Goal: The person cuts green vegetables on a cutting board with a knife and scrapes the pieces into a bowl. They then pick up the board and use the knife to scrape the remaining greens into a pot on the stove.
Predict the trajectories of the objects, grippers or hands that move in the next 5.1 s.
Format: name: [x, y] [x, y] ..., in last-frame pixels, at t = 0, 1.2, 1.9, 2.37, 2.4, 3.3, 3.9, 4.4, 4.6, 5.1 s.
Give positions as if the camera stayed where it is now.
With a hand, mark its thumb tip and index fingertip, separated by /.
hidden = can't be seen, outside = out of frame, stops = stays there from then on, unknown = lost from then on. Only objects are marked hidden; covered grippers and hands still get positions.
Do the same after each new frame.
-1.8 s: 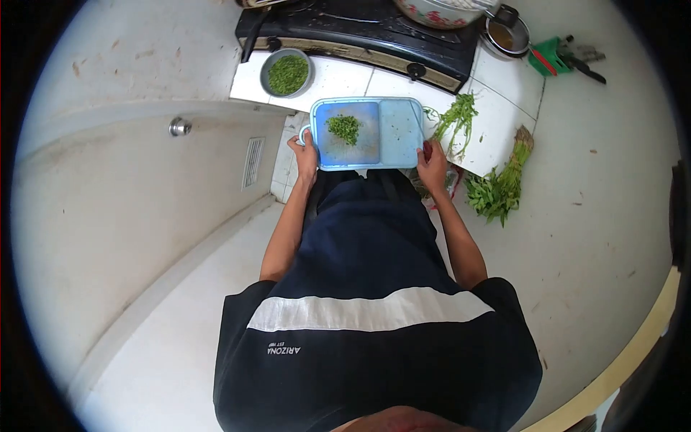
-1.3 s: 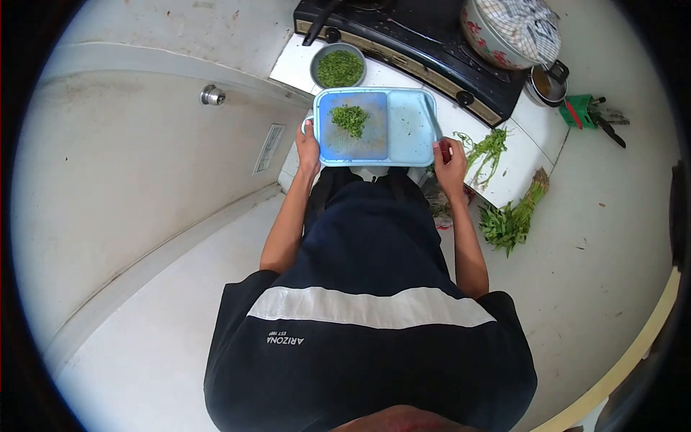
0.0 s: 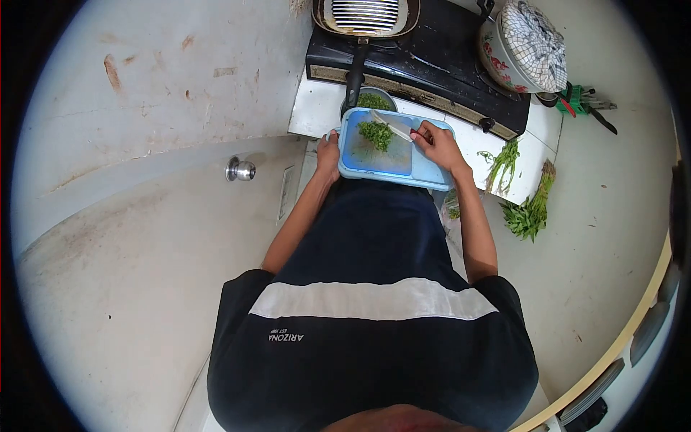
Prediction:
blue plastic cutting board: [396, 149] [400, 145] [401, 139] [402, 137] [402, 137] [405, 140] [406, 133] [409, 138] stops
red-handled knife: [401, 133] [414, 120] [401, 121] [398, 111] [397, 112] [404, 112] [437, 142] [402, 136] [419, 137] [406, 133]
small pile of chopped greens: [376, 134] [375, 111] hidden hidden hidden hidden hidden hidden hidden hidden
left hand: [331, 130]/[341, 131] [336, 132]/[351, 132] [340, 132]/[354, 127] [342, 134]/[354, 128] [343, 135]/[355, 128] [340, 130]/[352, 125] [340, 127]/[354, 123] [352, 131]/[364, 125] [349, 131]/[362, 125] [347, 128]/[360, 126]
right hand: [413, 135]/[422, 137] [414, 127]/[426, 131] [404, 123]/[416, 123] [408, 120]/[413, 112] [408, 120]/[412, 111] [420, 120]/[420, 111] [468, 149]/[460, 133] [433, 146]/[428, 132] [450, 147]/[444, 132] [429, 146]/[429, 132]

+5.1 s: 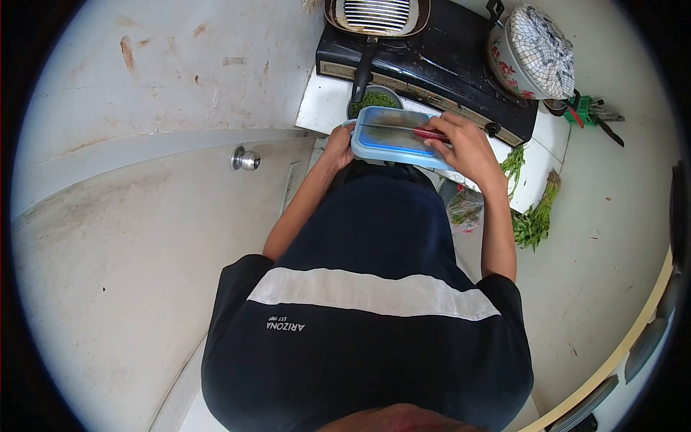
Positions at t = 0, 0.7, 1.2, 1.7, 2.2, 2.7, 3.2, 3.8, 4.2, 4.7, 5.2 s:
blue plastic cutting board: [413, 139] [412, 146] [408, 145] [409, 149] [395, 143] [372, 146] [378, 149] [380, 141] [377, 141] stops
red-handled knife: [408, 130] [413, 103] [389, 107] [393, 108] [443, 109] [444, 113] [444, 108] [430, 96] [429, 104] [423, 98] [422, 91]
left hand: [353, 124]/[365, 123] [348, 128]/[360, 127] [343, 131]/[355, 129] [346, 129]/[352, 126] [329, 135]/[341, 131] [306, 146]/[318, 142] [313, 148]/[326, 145] stops
right hand: [431, 144]/[431, 129] [432, 113]/[428, 103] [412, 115]/[407, 105] [413, 115]/[406, 105] [463, 121]/[456, 107] [475, 118]/[460, 106] [470, 105]/[455, 96] [454, 99]/[440, 90] [456, 106]/[441, 99] [450, 103]/[439, 95] [450, 92]/[436, 84]

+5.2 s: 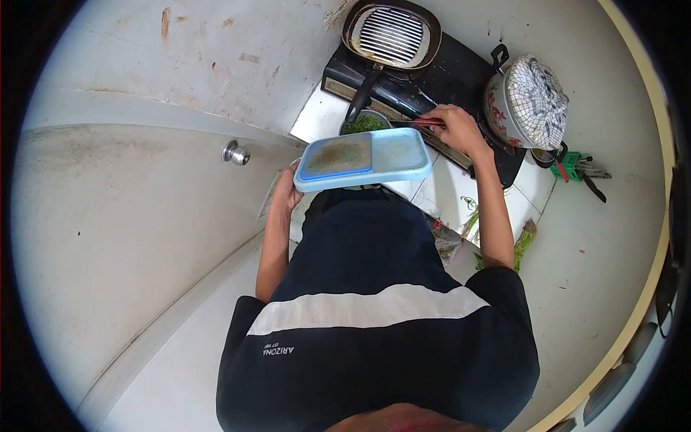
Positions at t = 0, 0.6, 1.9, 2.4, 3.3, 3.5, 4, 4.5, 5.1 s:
blue plastic cutting board: [363, 158] [364, 158] [360, 157] [359, 159] [408, 204] [419, 204] [425, 189] [431, 184] [437, 185]
red-handled knife: [411, 122] [407, 125] [407, 128] [417, 139] [449, 240] [460, 237] [467, 214] [469, 212] [467, 208]
left hand: [298, 160]/[312, 160] [299, 161]/[312, 160] [294, 160]/[308, 160] [292, 154]/[300, 150] [369, 160]/[371, 163] [392, 173]/[382, 170] [400, 178]/[382, 159] [407, 189]/[398, 157] [398, 198]/[412, 168]
right hand: [437, 127]/[426, 117] [431, 131]/[420, 123] [433, 135]/[422, 126] [432, 150]/[432, 141] [433, 249]/[439, 249] [442, 246]/[448, 245] [454, 224]/[460, 222] [456, 221]/[463, 219] [457, 222]/[465, 217]

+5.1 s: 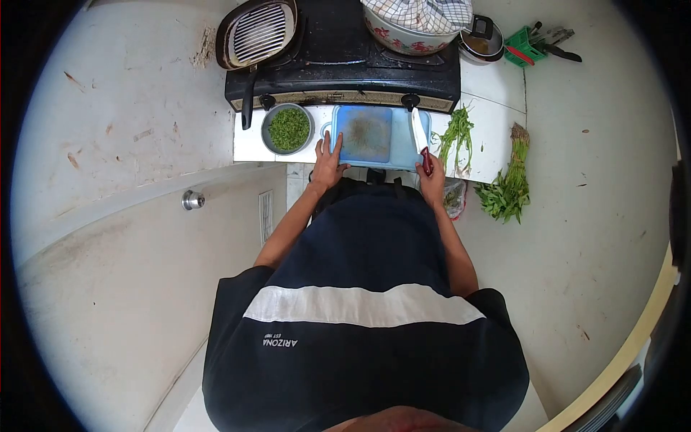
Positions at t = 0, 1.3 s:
red-handled knife: [422, 144] [365, 110]
left hand: [347, 168]/[341, 134] [335, 117]/[327, 109]
right hand: [417, 164]/[425, 154] [405, 119]/[402, 112]

